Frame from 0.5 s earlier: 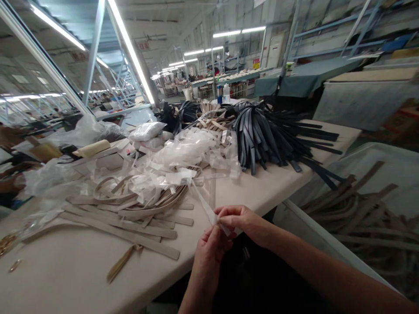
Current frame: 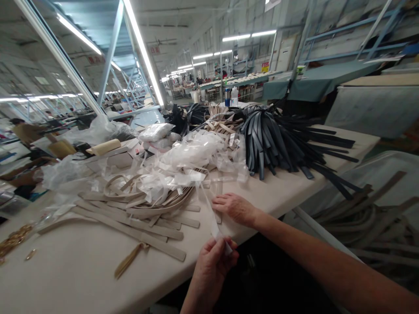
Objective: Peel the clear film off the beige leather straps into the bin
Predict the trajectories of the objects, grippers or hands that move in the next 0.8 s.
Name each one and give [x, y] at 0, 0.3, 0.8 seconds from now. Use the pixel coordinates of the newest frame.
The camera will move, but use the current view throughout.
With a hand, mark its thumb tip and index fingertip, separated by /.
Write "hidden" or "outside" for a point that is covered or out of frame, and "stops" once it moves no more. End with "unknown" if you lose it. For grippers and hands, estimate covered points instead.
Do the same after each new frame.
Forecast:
clear film sleeve: [213, 220] [208, 217] [198, 208]
left hand: [223, 237]/[227, 241] [216, 238]/[217, 239] [205, 224]/[202, 227]
right hand: [221, 207]/[215, 211] [215, 207]/[218, 210] [210, 199]/[212, 202]

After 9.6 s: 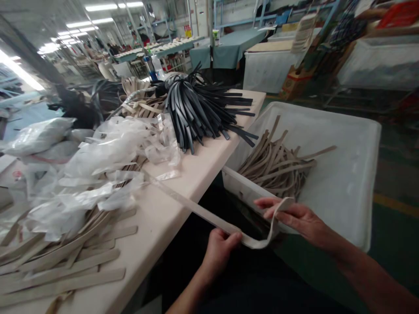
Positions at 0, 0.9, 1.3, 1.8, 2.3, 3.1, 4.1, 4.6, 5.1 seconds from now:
beige leather strap: [219, 223] [199, 226] [191, 230] [237, 239] [241, 250] [241, 249] [312, 217] hidden hidden
clear film sleeve: [252, 242] [213, 235] [196, 232] [229, 242] [233, 251] [235, 251] [308, 215] hidden hidden
left hand: [244, 234]/[243, 236] [169, 198]/[172, 196] [174, 208]/[182, 210] [206, 212]/[211, 218] [214, 222]/[220, 226] [225, 214]/[230, 224] unknown

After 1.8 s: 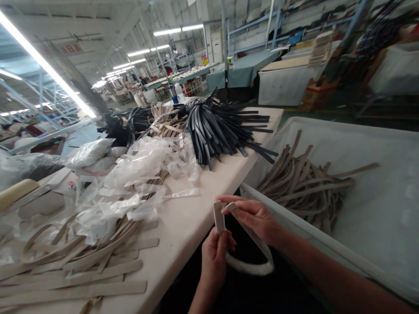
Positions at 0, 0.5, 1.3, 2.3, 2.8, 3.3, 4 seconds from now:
beige leather strap: [261, 266] [265, 279] [266, 278] [348, 250] hidden hidden hidden
clear film sleeve: [252, 268] [257, 279] [259, 280] [343, 247] hidden hidden hidden
left hand: [225, 231]/[231, 238] [234, 243]/[240, 249] [246, 236]/[251, 248] unknown
right hand: [235, 210]/[225, 215] [240, 199]/[230, 203] [235, 202]/[226, 208] [363, 138]/[335, 141] [288, 179]/[287, 181] [239, 186]/[233, 183] [155, 233]/[153, 239]

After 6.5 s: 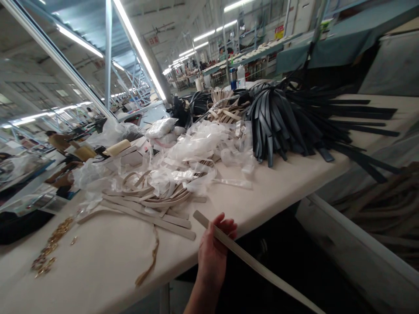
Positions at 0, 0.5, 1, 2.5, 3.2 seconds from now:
beige leather strap: [255, 264] [306, 265] hidden [267, 220] [291, 268]
clear film sleeve: [232, 182] [232, 182] [240, 192] [234, 224] [237, 217]
left hand: [212, 223]/[222, 218] [271, 227]/[281, 224] [260, 207]/[268, 209] [267, 249]/[266, 256] [258, 230]/[258, 237]

